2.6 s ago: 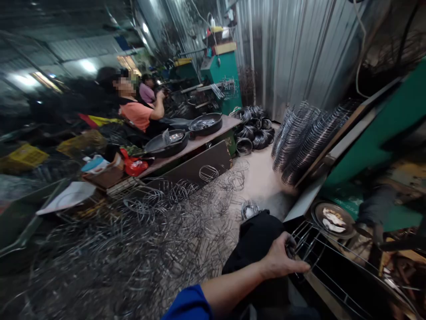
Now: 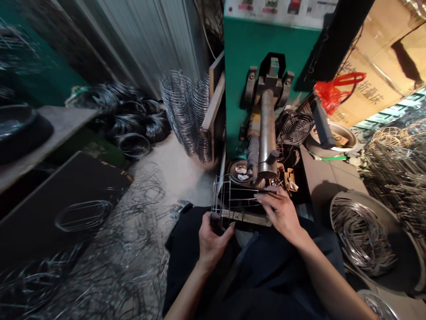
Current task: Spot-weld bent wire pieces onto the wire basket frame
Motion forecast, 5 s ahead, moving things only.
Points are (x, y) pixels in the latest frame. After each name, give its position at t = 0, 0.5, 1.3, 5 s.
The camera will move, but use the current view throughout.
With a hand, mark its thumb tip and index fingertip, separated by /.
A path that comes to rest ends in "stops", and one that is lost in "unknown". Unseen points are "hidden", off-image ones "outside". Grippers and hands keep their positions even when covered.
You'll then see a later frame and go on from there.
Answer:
wire basket frame: (236, 197) (234, 195) (234, 188) hidden
left hand: (233, 223)/(219, 221) (232, 222)/(217, 219) (229, 207)/(216, 203) unknown
right hand: (261, 200)/(254, 198) (260, 196)/(253, 194) (265, 186)/(262, 188) outside/(412, 228)

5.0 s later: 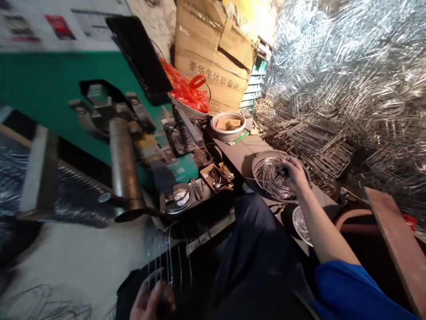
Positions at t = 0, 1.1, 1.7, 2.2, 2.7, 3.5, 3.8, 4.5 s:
wire basket frame: hidden (167, 241) (163, 228) (162, 223) (163, 222) (164, 227) (168, 226) (173, 235)
bent wire piece: (276, 169) (180, 232) (175, 220) (171, 215) (173, 216) hidden hidden hidden
right hand: (280, 161)/(278, 162) (188, 216)/(210, 214) (184, 205)/(205, 202) (184, 199)/(205, 198) (183, 197)/(205, 195) (273, 184)/(276, 181) (273, 183)/(273, 183) unknown

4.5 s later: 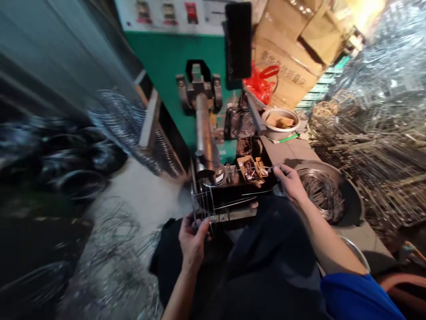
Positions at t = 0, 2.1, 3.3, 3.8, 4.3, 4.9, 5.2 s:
wire basket frame: (218, 203) (216, 192) (215, 202) (215, 194) stops
left hand: (208, 218)/(198, 209) (208, 204)/(202, 199) (199, 223)/(199, 210) (204, 214)/(196, 200) (207, 209)/(199, 197) (209, 211)/(198, 197) (206, 208)/(196, 194)

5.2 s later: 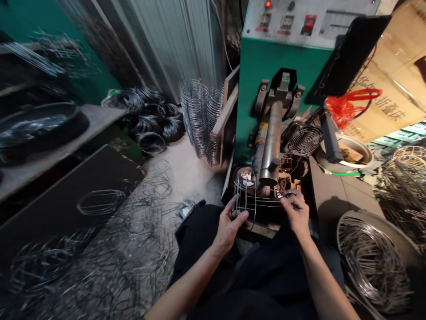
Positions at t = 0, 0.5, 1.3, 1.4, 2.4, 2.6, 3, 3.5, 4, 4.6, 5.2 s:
wire basket frame: (257, 200) (258, 195) (258, 203) (261, 217) (256, 261) (257, 262) (256, 262) (259, 261) (260, 262) (262, 265) (274, 259)
left hand: (248, 212)/(237, 193) (250, 204)/(240, 188) (247, 212)/(239, 198) (241, 232)/(242, 221) (246, 211)/(248, 206) (246, 207)/(247, 207) (244, 201)/(247, 200) (243, 196)/(246, 197) (244, 195)/(244, 201) (244, 195)/(243, 202) (235, 246)/(249, 238)
right hand: (282, 198)/(287, 210) (282, 194)/(288, 206) (296, 204)/(300, 196) (302, 213)/(300, 205) (271, 217)/(268, 209) (272, 212)/(268, 208) (272, 205)/(267, 203) (272, 200)/(268, 200) (271, 199)/(269, 204) (271, 199)/(269, 204) (313, 232)/(304, 228)

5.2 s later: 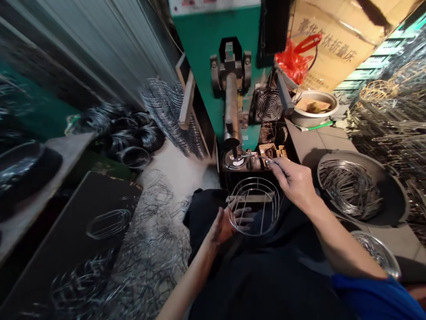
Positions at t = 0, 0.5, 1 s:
wire basket frame: (255, 201) (250, 191) (235, 185)
left hand: (224, 204)/(240, 198) (246, 211)/(233, 200) (236, 206)/(223, 201)
right hand: (271, 167)/(268, 169) (349, 246)/(351, 249) unknown

